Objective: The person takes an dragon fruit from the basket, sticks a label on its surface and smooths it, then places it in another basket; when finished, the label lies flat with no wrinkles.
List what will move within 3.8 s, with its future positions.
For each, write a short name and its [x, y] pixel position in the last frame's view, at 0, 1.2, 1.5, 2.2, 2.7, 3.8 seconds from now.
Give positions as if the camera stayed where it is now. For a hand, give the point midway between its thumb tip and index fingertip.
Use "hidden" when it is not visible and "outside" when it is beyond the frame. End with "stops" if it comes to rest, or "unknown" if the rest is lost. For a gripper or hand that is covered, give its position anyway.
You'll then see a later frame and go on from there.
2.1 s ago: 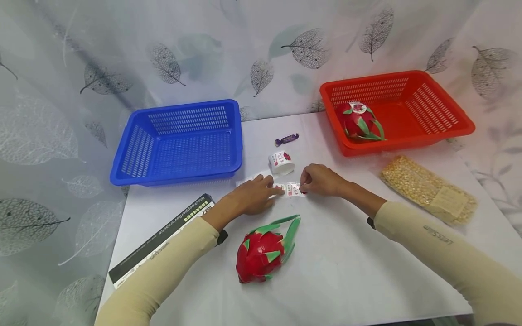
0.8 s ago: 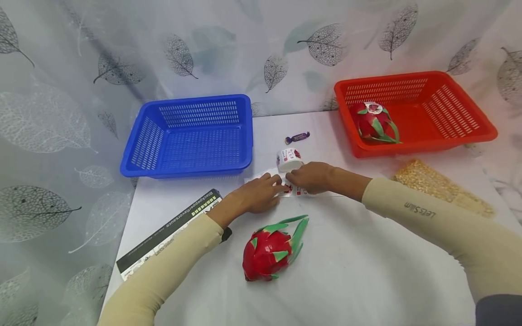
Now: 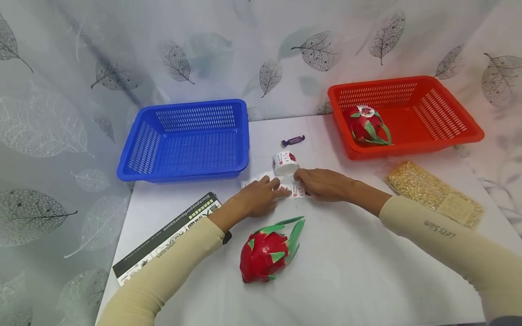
white sticker label with dragon fruit print: [299, 190] [298, 192] [304, 188] [310, 184] [299, 200] [265, 247]
left hand: [286, 198] [283, 198] [283, 198] [284, 199] [281, 199] [257, 239]
right hand: [301, 189] [299, 188] [305, 185] [312, 179] [301, 188] [271, 229]

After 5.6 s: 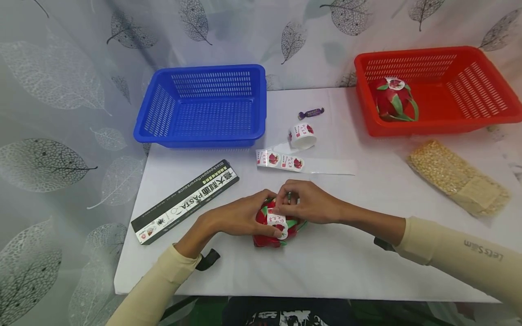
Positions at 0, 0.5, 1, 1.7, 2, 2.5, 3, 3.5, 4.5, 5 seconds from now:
red dragon fruit with green leaves: [275, 225] [275, 225] [275, 225] [276, 226] [276, 225] [275, 225] [276, 231] [317, 189] [456, 81] [438, 94]
white sticker label with dragon fruit print: [277, 225] [278, 225] [277, 225] [278, 225] [278, 224] [278, 226] [278, 230] [328, 188] [454, 68] [433, 80]
left hand: [283, 218] [284, 219] [283, 219] [284, 219] [283, 218] [267, 188] [238, 159] [270, 201] [273, 207] [274, 210]
right hand: [279, 212] [283, 202] [280, 205] [283, 206] [284, 205] [282, 219] [278, 232] [321, 192] [456, 76] [437, 88]

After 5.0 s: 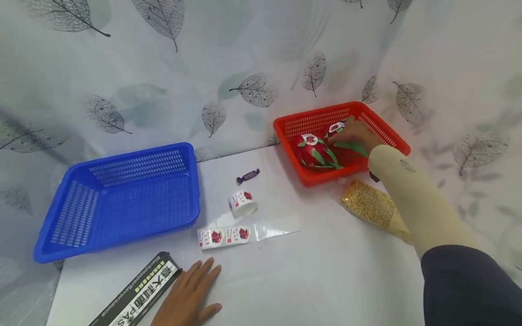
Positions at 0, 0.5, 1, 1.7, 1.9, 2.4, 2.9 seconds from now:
right hand: [342, 133] [340, 136] [339, 137] [344, 116] [327, 122] [288, 205] [291, 232]

